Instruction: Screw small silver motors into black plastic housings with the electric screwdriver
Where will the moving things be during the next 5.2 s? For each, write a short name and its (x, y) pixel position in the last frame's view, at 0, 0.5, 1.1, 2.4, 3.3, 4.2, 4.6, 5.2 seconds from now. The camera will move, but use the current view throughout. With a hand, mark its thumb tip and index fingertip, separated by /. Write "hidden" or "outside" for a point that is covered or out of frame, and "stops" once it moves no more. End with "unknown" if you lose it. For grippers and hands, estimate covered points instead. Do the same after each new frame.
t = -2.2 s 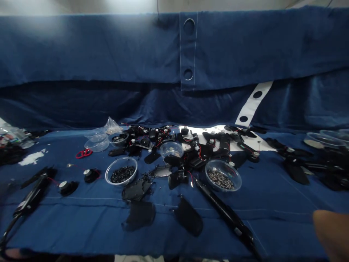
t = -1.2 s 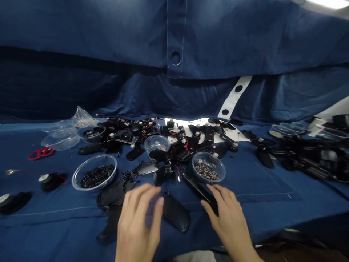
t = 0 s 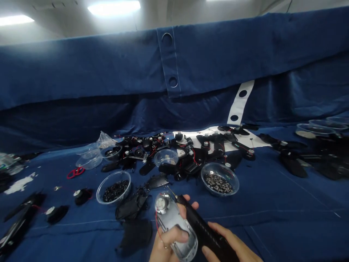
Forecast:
black electric screwdriver: hidden (227, 231) (265, 214) (260, 209) (248, 214) (289, 225) (301, 214) (299, 209)
black housing with silver motor and loose red wire: (174, 224) (182, 215) (170, 218) (171, 213) (171, 198) (185, 207) (193, 201) (193, 197)
left hand: (184, 232)/(182, 215) (188, 210)/(189, 204) (148, 202)/(182, 192) (175, 218)/(181, 192) (172, 211)/(174, 197) (177, 181)/(190, 181) (191, 178)/(201, 180) (192, 175)/(202, 177)

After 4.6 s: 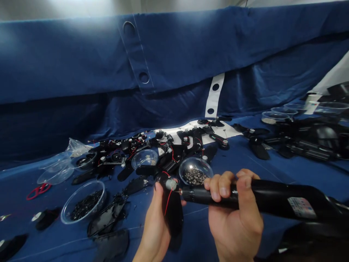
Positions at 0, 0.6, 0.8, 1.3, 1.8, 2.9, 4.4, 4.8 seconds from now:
black electric screwdriver: (259, 197) (260, 193) (261, 180) (272, 166) (271, 166) (179, 220) (189, 211) (230, 212)
black housing with silver motor and loose red wire: (171, 201) (172, 196) (177, 187) (181, 165) (178, 156) (113, 193) (157, 226) (170, 210)
left hand: (160, 181)/(174, 180) (162, 177)/(175, 177) (171, 167)/(182, 170) (188, 151)/(187, 154) (200, 160)/(185, 150) (90, 198)/(102, 187) (143, 218)/(147, 221) (165, 188)/(162, 189)
right hand: (243, 175)/(240, 183) (243, 168)/(242, 178) (252, 158)/(250, 167) (270, 147)/(263, 155) (266, 148)/(263, 156) (165, 238)/(167, 204) (166, 213)/(174, 200) (206, 203)/(208, 193)

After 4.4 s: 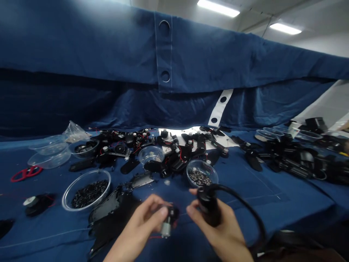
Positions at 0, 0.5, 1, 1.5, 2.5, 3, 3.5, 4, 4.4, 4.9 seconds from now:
black electric screwdriver: (209, 206) (244, 210) (245, 199) (247, 188) (248, 196) (252, 199) (260, 201) (260, 197) (246, 196) (248, 195)
black housing with silver motor and loose red wire: (168, 219) (176, 205) stops
flat black housing with silver motor: hidden (173, 137) (179, 138) (167, 135) (207, 170) (200, 178) (205, 187) (201, 190) (205, 187) (204, 187)
curved glossy black housing shell: hidden hidden hidden hidden (221, 178) (225, 186) (230, 186) (228, 178) (223, 177) (220, 176)
left hand: (167, 208)/(167, 212) (175, 184)/(172, 185) (182, 141)/(182, 135) (173, 119)/(176, 129) (199, 151)/(201, 149) (191, 152)/(196, 152) (199, 171)/(203, 170) (203, 177)/(199, 163) (214, 174)/(189, 151) (209, 177)/(198, 159)
right hand: (189, 206)/(190, 195) (223, 200)/(220, 192) unknown

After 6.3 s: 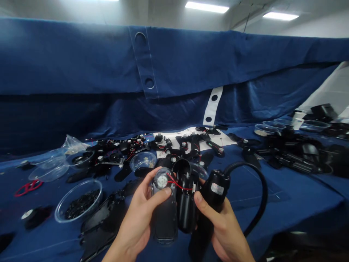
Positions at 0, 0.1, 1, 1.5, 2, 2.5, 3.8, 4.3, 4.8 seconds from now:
black electric screwdriver: (210, 211) (202, 214) (179, 214) (170, 214) (166, 226) (149, 227) (152, 234) (231, 185) (211, 193)
flat black housing with silver motor: (164, 205) (159, 217) (126, 256) (134, 247) (133, 255) (134, 257) (134, 252) (130, 248) (134, 244)
curved glossy black housing shell: (187, 196) (182, 205) (147, 238) (154, 227) (153, 224) (150, 222) (152, 223) (151, 225) (152, 222)
left hand: (170, 186)/(161, 169) (164, 196)/(158, 180) (129, 234)/(124, 220) (133, 233)/(128, 218) (135, 238)/(129, 214) (136, 241)/(131, 215) (136, 238)/(131, 213) (133, 234)/(129, 211) (137, 232)/(131, 211)
right hand: (194, 191)/(192, 180) (185, 197)/(185, 188) (189, 185)/(186, 192) (181, 181)/(173, 183) (172, 206)/(169, 213) (150, 207)/(152, 213) (159, 217)/(157, 219) (227, 159)/(229, 174) (198, 185)/(203, 188)

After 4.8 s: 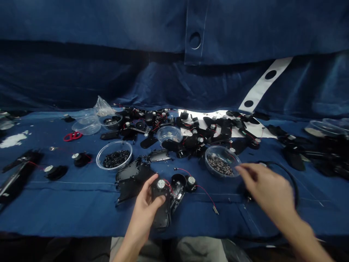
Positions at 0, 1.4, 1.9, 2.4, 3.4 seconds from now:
flat black housing with silver motor: (161, 202) (161, 201) (164, 212) (169, 214) (172, 199)
curved glossy black housing shell: (178, 189) (177, 181) (189, 193) (195, 196) (177, 184)
left hand: (164, 194)/(158, 175) (163, 191)/(150, 175) (142, 196)/(152, 178) (163, 211)/(161, 182) (154, 187)/(158, 176)
right hand: (234, 169)/(237, 173) (176, 206)/(173, 207) (183, 220)/(179, 219) (184, 218)/(181, 218) (180, 204)/(178, 208)

